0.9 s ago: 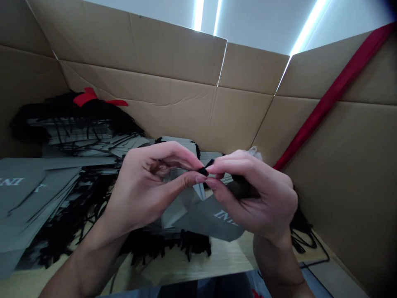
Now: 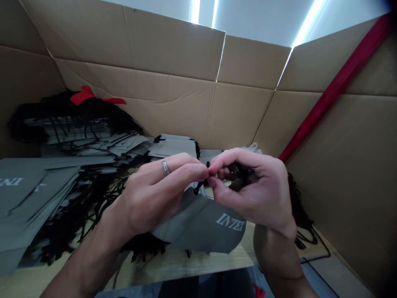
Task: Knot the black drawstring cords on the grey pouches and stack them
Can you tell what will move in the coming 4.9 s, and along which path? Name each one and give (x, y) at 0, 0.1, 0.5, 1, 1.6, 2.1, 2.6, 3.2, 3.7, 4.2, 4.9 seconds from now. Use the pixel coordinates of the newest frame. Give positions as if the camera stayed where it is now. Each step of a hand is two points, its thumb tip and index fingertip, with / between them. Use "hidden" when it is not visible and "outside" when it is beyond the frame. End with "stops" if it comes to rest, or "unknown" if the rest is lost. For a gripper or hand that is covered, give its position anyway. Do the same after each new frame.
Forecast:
grey INTEX pouch with black drawstring: (181, 217) (180, 217) (175, 221) (177, 218) (177, 221) (186, 219) (184, 226) (174, 250) (176, 237) (179, 231) (168, 244)
flat grey INTEX pouch: (214, 225) (214, 225) (213, 234) (210, 230) (212, 227) (212, 221) (212, 227) (211, 246) (214, 231) (211, 228) (212, 235)
left hand: (187, 173)/(210, 181) (188, 172)/(209, 179) (189, 176)/(211, 180) (191, 172)/(209, 177) (190, 182)/(209, 184) (195, 191)/(203, 193) unknown
right hand: (209, 181)/(209, 176) (209, 180)/(209, 175) (207, 179)/(209, 174) (208, 179)/(208, 174) (208, 179)/(207, 174) (211, 180)/(207, 179) (211, 183)/(208, 184) (211, 196)/(209, 194) (213, 185)/(213, 182) (212, 185)/(212, 185) (214, 180)/(216, 179)

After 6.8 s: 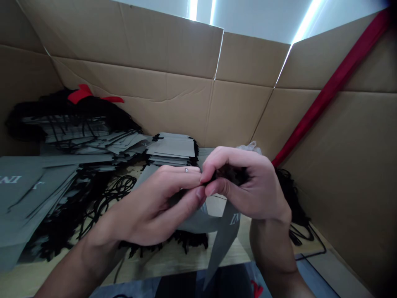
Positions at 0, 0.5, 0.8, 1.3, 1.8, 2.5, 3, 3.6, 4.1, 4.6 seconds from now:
grey INTEX pouch with black drawstring: (189, 217) (188, 221) (185, 221) (177, 223) (170, 233) (177, 226) (170, 232) (162, 241) (171, 247) (184, 215)
flat grey INTEX pouch: (223, 236) (226, 227) (218, 221) (214, 213) (213, 227) (213, 220) (209, 218) (210, 221) (210, 242) (230, 216)
left hand: (204, 190)/(198, 211) (200, 181)/(198, 205) (204, 179)/(192, 199) (201, 184)/(180, 211) (206, 187)/(196, 207) (197, 181)/(189, 202) (204, 191)/(185, 214) (197, 186)/(194, 205) (201, 193)/(192, 217) (194, 162)/(188, 186)
right hand: (195, 198)/(203, 186) (198, 195)/(204, 172) (200, 185)/(208, 174) (206, 173)/(213, 183) (188, 199)/(198, 186) (199, 205)/(202, 172) (203, 196)/(210, 182) (188, 195)/(191, 184) (191, 210)/(203, 190) (218, 161)/(215, 150)

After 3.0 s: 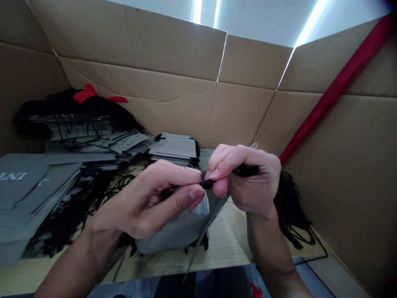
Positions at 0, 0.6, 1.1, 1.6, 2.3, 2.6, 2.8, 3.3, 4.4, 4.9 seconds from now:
grey INTEX pouch with black drawstring: (174, 230) (165, 239) (175, 244) (186, 214) (198, 161) (185, 174) (180, 176) (179, 205) (179, 205) (180, 209)
flat grey INTEX pouch: (212, 217) (212, 220) (213, 240) (232, 216) (211, 200) (236, 187) (225, 230) (210, 201) (208, 206) (209, 208)
left hand: (207, 191)/(188, 213) (199, 186)/(196, 205) (204, 193)/(194, 216) (197, 162)/(191, 185) (176, 130)/(188, 146) (196, 148)/(182, 137) (194, 160)/(190, 146) (207, 170)/(203, 166) (193, 164)/(206, 166) (193, 166)/(206, 171)
right hand: (206, 195)/(213, 182) (191, 195)/(194, 183) (194, 209)/(207, 190) (221, 161)/(218, 151) (212, 173)/(217, 188) (186, 210)/(195, 218) (192, 203)/(203, 187) (201, 166)/(213, 160) (208, 169)/(210, 165) (210, 170)/(209, 167)

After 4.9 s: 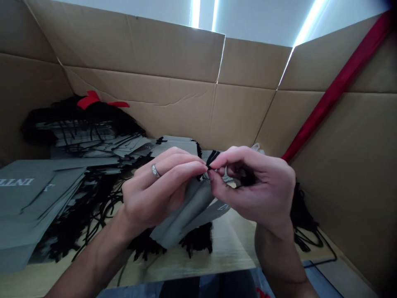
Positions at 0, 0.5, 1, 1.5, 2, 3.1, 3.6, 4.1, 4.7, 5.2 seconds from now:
grey INTEX pouch with black drawstring: (183, 214) (184, 215) (179, 239) (182, 225) (177, 237) (183, 236) (201, 192) (200, 215) (198, 233) (191, 225)
flat grey INTEX pouch: (212, 212) (208, 217) (208, 236) (212, 217) (209, 229) (209, 222) (223, 225) (234, 247) (240, 248) (224, 235)
left hand: (195, 169)/(208, 175) (192, 170)/(204, 174) (195, 169)/(203, 176) (194, 176)/(206, 178) (201, 173)/(202, 178) (202, 184)/(197, 180) (212, 181)/(204, 194) (202, 201)/(192, 225) (206, 198)/(188, 221) (202, 192)/(193, 206)
right hand: (212, 173)/(211, 170) (209, 176)/(210, 175) (209, 180)/(212, 177) (210, 177)/(211, 177) (214, 183)/(217, 182) (212, 176)/(216, 188) (205, 181)/(218, 167) (201, 218)/(213, 199) (200, 214)/(212, 198) (194, 207)/(206, 190)

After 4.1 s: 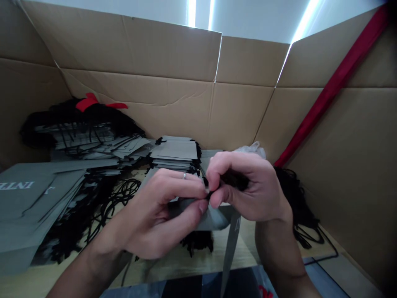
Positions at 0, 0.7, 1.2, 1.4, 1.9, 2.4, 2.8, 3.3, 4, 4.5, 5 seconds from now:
grey INTEX pouch with black drawstring: (198, 214) (196, 231) (190, 223) (190, 227) (188, 225) (188, 233) (188, 225) (193, 251) (188, 238) (199, 234) (195, 247)
flat grey INTEX pouch: (231, 244) (238, 246) (222, 233) (229, 242) (221, 221) (225, 232) (218, 217) (246, 255) (228, 236) (241, 239) (250, 243)
left hand: (200, 200)/(191, 224) (205, 197)/(187, 220) (201, 190)/(192, 205) (204, 189)/(203, 203) (204, 187)/(203, 200) (203, 190)/(196, 212) (203, 183)/(200, 203) (204, 197)/(196, 220) (205, 187)/(197, 205) (210, 194)/(206, 213) (210, 193)/(207, 210)
right hand: (198, 217)/(211, 198) (197, 212)/(210, 197) (192, 205)/(203, 188) (194, 202)/(204, 187) (202, 187)/(212, 175) (208, 191)/(216, 176) (192, 203)/(203, 185) (210, 211)/(210, 184) (201, 197)/(206, 174) (216, 192)/(222, 180) (214, 227)/(206, 176)

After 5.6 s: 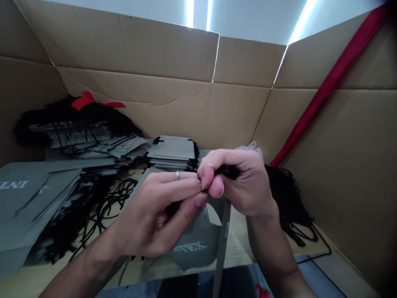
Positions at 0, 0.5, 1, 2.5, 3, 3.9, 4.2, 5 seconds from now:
grey INTEX pouch with black drawstring: (194, 236) (189, 223) (179, 220) (154, 201) (160, 195) (180, 209) stops
flat grey INTEX pouch: (223, 240) (234, 223) (212, 213) (212, 254) (208, 248) (239, 197) stops
left hand: (203, 196)/(192, 215) (199, 179)/(190, 201) (201, 179)/(183, 201) (153, 142)/(154, 155) (147, 192)/(141, 187) (154, 198)/(140, 220) (181, 190)/(170, 207) (195, 187)/(182, 204)
right hand: (197, 195)/(201, 190) (201, 177)/(203, 157) (201, 166)/(207, 164) (183, 184)/(188, 188) (185, 185)/(187, 187) (212, 178)/(213, 173) stops

